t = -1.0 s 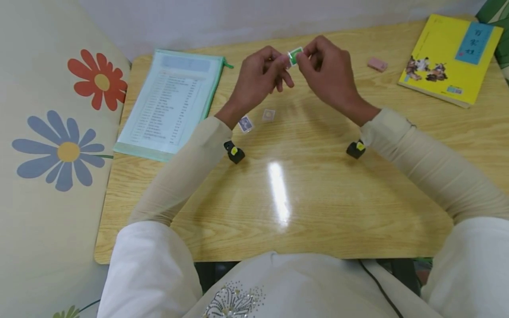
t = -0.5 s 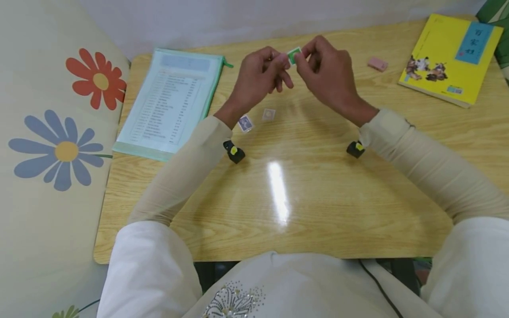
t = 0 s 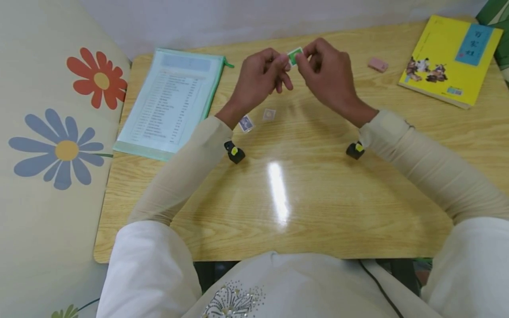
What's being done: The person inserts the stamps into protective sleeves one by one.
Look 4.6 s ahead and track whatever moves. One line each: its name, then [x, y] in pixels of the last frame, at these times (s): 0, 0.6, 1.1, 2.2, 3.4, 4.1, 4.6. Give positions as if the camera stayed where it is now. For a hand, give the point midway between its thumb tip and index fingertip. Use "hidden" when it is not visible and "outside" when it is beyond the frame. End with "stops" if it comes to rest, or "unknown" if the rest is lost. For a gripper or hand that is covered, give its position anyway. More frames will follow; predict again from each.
green postage stamp: [295, 57] [295, 57] [295, 56] [296, 56] [287, 59] [284, 59] [284, 63]
right hand: [283, 58] [282, 60] [281, 60] [279, 67] [279, 57] [273, 61] [274, 64]

